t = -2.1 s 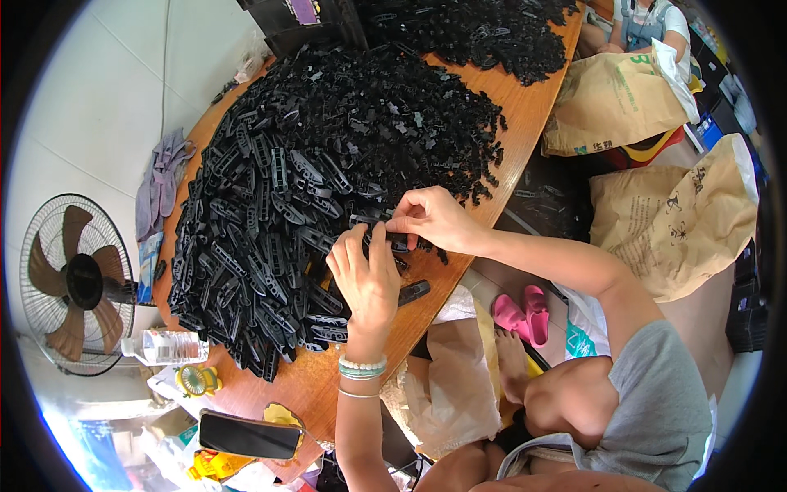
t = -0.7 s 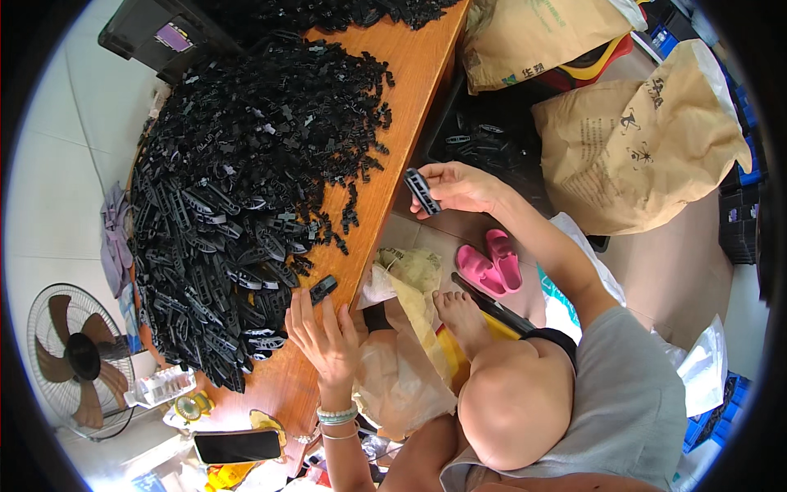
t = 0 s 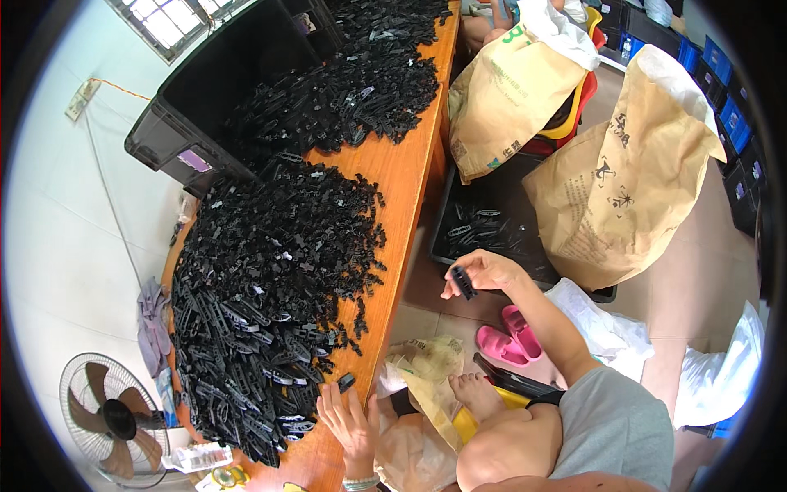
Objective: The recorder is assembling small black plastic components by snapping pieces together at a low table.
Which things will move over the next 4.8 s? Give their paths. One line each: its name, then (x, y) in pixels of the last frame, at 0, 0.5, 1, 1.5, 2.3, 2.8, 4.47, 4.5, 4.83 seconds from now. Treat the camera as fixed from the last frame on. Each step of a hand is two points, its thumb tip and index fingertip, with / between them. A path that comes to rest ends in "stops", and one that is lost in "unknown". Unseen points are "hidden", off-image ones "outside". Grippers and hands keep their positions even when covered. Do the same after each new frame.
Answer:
black oblong plastic housing: (462, 282) (468, 320) (440, 335) (359, 411) (362, 409) (359, 420) hidden hidden hidden
black oblong plastic housing: (344, 383) (344, 383) (344, 383) (344, 383) (344, 383) (344, 383) (351, 416) (352, 416) (357, 421)
small black plastic clip: hidden hidden hidden hidden (352, 366) (359, 412) hidden hidden hidden
left hand: (372, 397)/(350, 389) (371, 399)/(347, 390) (367, 402)/(344, 394) (354, 422)/(347, 412) (365, 418)/(350, 413) (366, 423)/(353, 418) (375, 421)/(332, 404) (376, 421)/(333, 404) (378, 421)/(358, 407)
right hand: (465, 288)/(442, 279) (476, 319)/(448, 313) (447, 343)/(436, 325) (367, 369)/(362, 364) (355, 365)/(339, 355) (365, 408)/(356, 408) (360, 403)/(357, 397) (361, 404)/(358, 399) (364, 409)/(362, 405)

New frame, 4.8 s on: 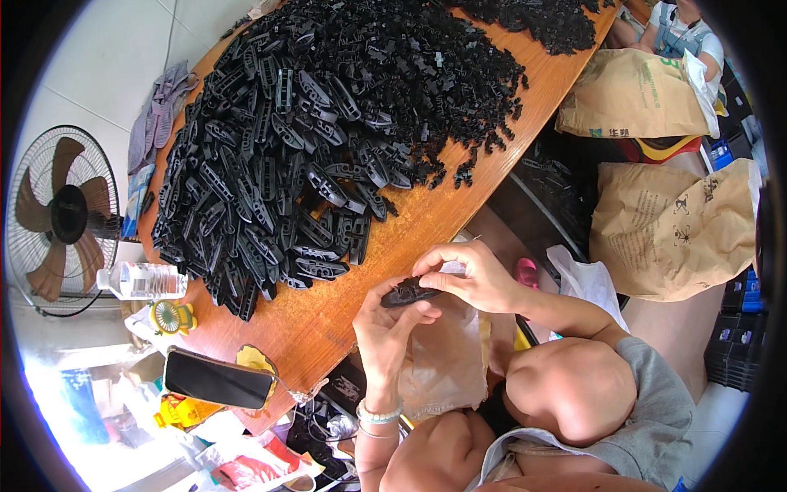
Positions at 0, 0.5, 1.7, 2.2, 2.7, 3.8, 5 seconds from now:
black oblong plastic housing: hidden hidden (376, 269) (381, 279) (394, 301) (395, 315) hidden
black oblong plastic housing: hidden hidden (327, 287) (327, 287) (327, 287) (327, 287) (360, 288)
small black plastic clip: hidden hidden hidden (402, 261) (402, 294) hidden hidden
left hand: (426, 303)/(401, 276) (408, 299)/(397, 286) (381, 278)/(368, 274) (384, 287)/(368, 282) (402, 306)/(380, 288) (399, 324)/(382, 316) (346, 306)/(338, 307)
right hand: (422, 281)/(418, 274) (422, 288)/(418, 279) (404, 221)/(407, 210) (413, 255)/(403, 249) (411, 285)/(405, 282) (415, 314)/(402, 302) (489, 86)/(495, 84)

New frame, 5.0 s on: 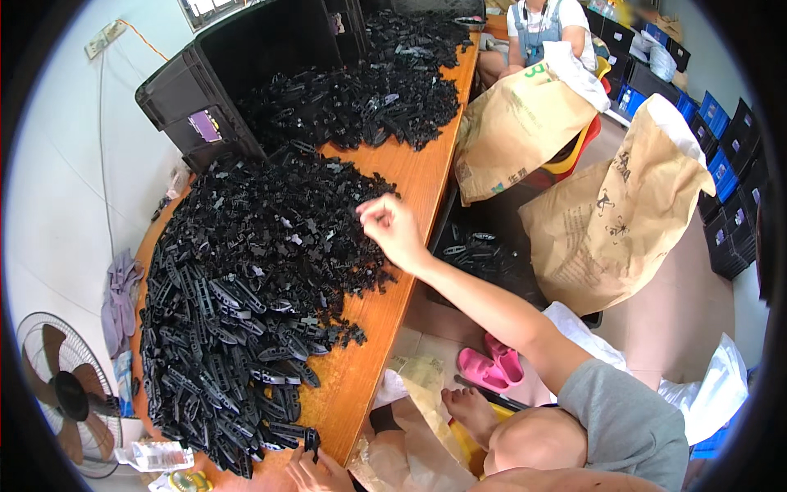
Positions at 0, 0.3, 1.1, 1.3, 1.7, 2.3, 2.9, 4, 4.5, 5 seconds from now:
black oblong plastic housing: (311, 443) (304, 449) (313, 471) (315, 470) (369, 456) hidden hidden hidden hidden hidden
black oblong plastic housing: hidden hidden (284, 435) (284, 435) (284, 435) (284, 435) (311, 453) (332, 455) (343, 453) hidden
left hand: (318, 452)/(312, 455) (315, 457)/(302, 458) (350, 459)/(336, 446) (346, 457)/(337, 450) (332, 452)/(303, 436) (302, 448)/(291, 438) (319, 454)/(301, 449) (351, 446)/(337, 442) (357, 452)/(349, 445) (310, 401)/(295, 398)
right hand: (359, 230)/(364, 227) (346, 313)/(343, 308) (346, 442)/(343, 440) (353, 446)/(341, 438) (381, 425)/(370, 421) (347, 247)/(346, 241) (359, 317)/(358, 313) (351, 435)/(342, 430) (367, 445)/(352, 431) (305, 387)/(293, 382)

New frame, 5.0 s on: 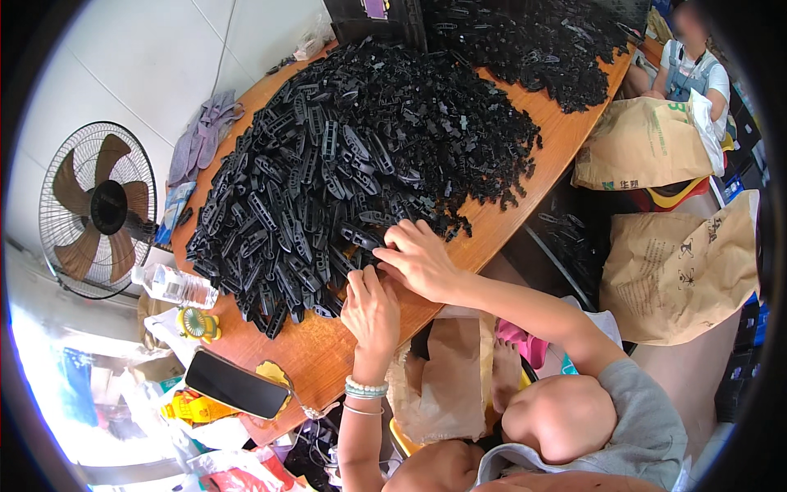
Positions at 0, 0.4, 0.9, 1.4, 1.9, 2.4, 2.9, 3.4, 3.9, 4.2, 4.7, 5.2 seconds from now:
black oblong plastic housing: (374, 286) (378, 297) (390, 329) (399, 335) hidden hidden hidden hidden hidden hidden hidden hidden
black oblong plastic housing: hidden hidden (354, 272) (354, 272) (345, 286) (336, 299) (376, 324) (378, 325) (390, 334) (393, 337) (404, 339) (442, 361)
small black plastic clip: hidden hidden hidden hidden hidden hidden hidden (386, 292) (399, 319) (397, 331) hidden hidden
left hand: (382, 279)/(371, 269) (383, 305)/(376, 300) (399, 332)/(388, 317) (401, 342)/(397, 330) (364, 276)/(351, 274) (341, 303)/(331, 305) (378, 329)/(367, 321) (380, 331)/(370, 322) (399, 339)/(387, 327) (400, 340)/(392, 328) (408, 347)/(395, 339) (352, 332)/(354, 327)
right hand: (387, 262)/(380, 252) (391, 293)/(385, 284) (409, 317)/(400, 313) (417, 339)/(407, 322) (402, 268)/(396, 263) (370, 264)/(370, 260) (371, 258)/(372, 251) (392, 293)/(371, 284) (418, 317)/(394, 310) (415, 329)/(400, 325) (423, 349)/(407, 324) (416, 316)/(406, 308)

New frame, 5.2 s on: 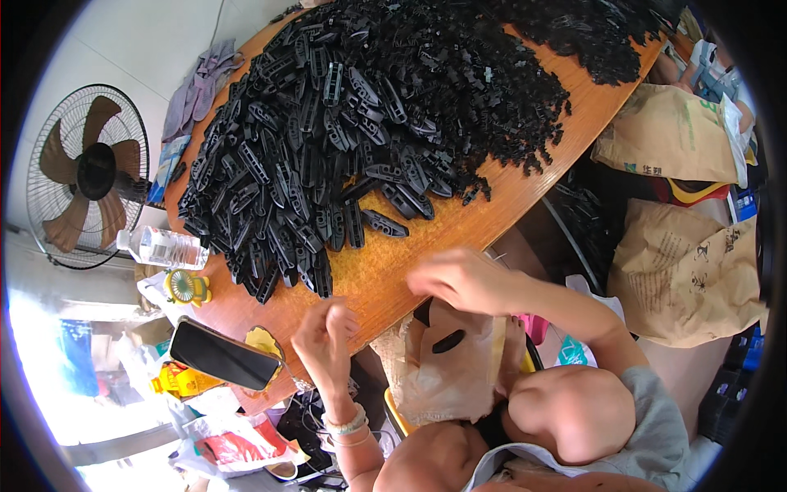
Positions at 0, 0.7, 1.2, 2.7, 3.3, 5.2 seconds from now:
black oblong plastic housing: hidden (427, 234) (512, 268) (540, 236) (422, 289) (424, 320)
left hand: (351, 304)/(354, 298) (332, 314)/(340, 319) (352, 303)/(361, 308) (412, 306)/(401, 282) (412, 299)/(403, 276) (423, 332)/(417, 307)
right hand: (423, 289)/(412, 280) (442, 243)/(432, 228) (521, 263)/(525, 257) (537, 242)/(534, 229) (455, 300)/(443, 274) (446, 318)/(439, 295)

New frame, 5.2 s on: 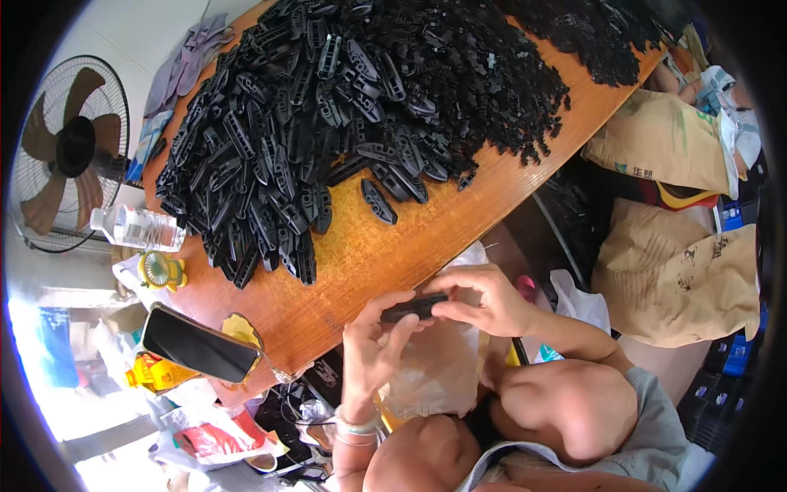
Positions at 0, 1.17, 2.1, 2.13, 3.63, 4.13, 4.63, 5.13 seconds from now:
black oblong plastic housing: (379, 202) (416, 286) (418, 294) (420, 296) hidden hidden hidden hidden
pile of small black plastic clips: (477, 80) (477, 80) (477, 80) (477, 80) (465, 61) (440, 60) (433, 64) (432, 63)
left hand: (413, 319)/(405, 292) (426, 298)/(415, 268) (422, 303)/(413, 280) (423, 304)/(414, 282) (458, 230)/(457, 189) (541, 170)/(539, 134) (491, 178)/(482, 155) (499, 190)/(483, 157)
right hand: (437, 305)/(430, 280) (449, 277)/(442, 266) (437, 298)/(429, 272) (438, 298)/(431, 273) (482, 133)/(481, 115) (498, 55)/(496, 41) (465, 73)/(468, 63) (514, 60)/(499, 59)

